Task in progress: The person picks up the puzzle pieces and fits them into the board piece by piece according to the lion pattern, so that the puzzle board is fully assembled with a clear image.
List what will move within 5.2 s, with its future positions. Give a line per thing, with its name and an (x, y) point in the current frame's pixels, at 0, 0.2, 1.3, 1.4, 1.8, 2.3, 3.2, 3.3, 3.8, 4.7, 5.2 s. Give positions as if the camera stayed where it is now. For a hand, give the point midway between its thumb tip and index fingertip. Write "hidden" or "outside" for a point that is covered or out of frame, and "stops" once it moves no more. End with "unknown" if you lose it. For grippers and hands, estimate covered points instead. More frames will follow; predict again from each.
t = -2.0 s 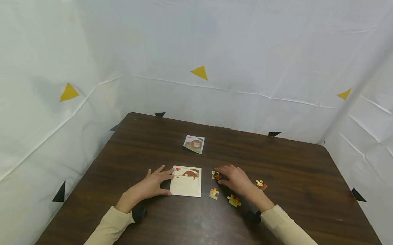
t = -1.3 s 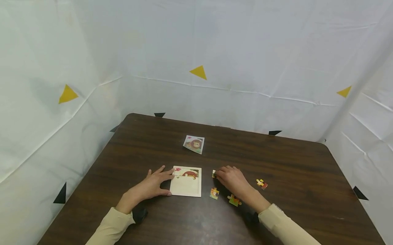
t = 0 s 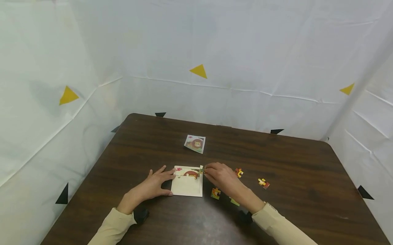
green and orange puzzle piece: (203, 170) (200, 171) (189, 171) (188, 172) (185, 173) (180, 175) (178, 179) stops
right hand: (206, 172) (204, 172) (193, 173) (192, 172) (189, 174) (183, 177) (185, 179) (185, 179) (183, 179) (183, 178) (193, 171)

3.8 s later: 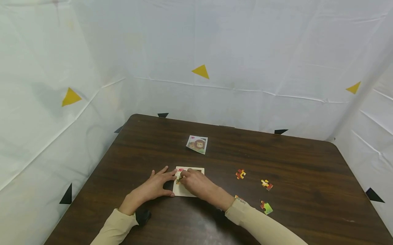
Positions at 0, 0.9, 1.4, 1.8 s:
right hand: (185, 180) (184, 179) (195, 172) unknown

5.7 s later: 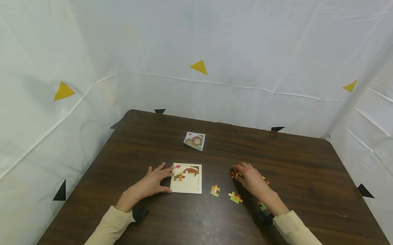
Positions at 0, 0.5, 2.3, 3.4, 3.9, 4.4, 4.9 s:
red-brown and yellow puzzle piece: (236, 174) (235, 173) (221, 170) (215, 170) (211, 171) (208, 171) (207, 172)
right hand: (233, 171) (233, 170) (219, 168) (214, 169) (210, 169) (208, 169) (207, 170)

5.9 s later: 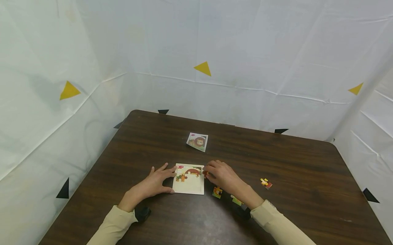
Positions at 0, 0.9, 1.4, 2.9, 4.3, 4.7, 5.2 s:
red-brown and yellow puzzle piece: (206, 174) (203, 175) (201, 176) (196, 177) (189, 179) stops
right hand: (206, 172) (202, 174) (200, 175) (195, 175) (189, 178) stops

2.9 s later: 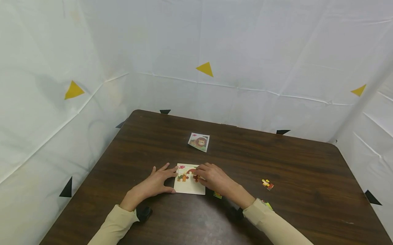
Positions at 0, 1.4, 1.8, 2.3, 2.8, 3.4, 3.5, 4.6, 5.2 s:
right hand: (197, 175) (190, 179) (190, 179) (190, 179) (190, 179) (206, 175) (207, 175) (240, 167) (252, 168)

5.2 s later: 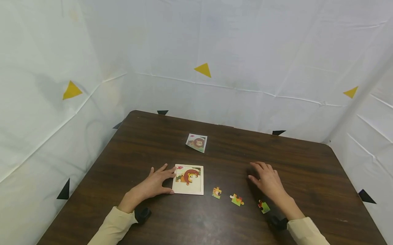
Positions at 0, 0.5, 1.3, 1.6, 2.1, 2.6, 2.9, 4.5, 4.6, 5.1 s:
yellow puzzle piece with red-brown edge: hidden hidden (264, 183) (264, 183) (264, 182) (264, 182) (264, 182) (260, 179) (259, 179) (256, 176)
right hand: (249, 168) (252, 171) (258, 178) (259, 179) (259, 179) (261, 180) (260, 180) (255, 176) (254, 176) (251, 174)

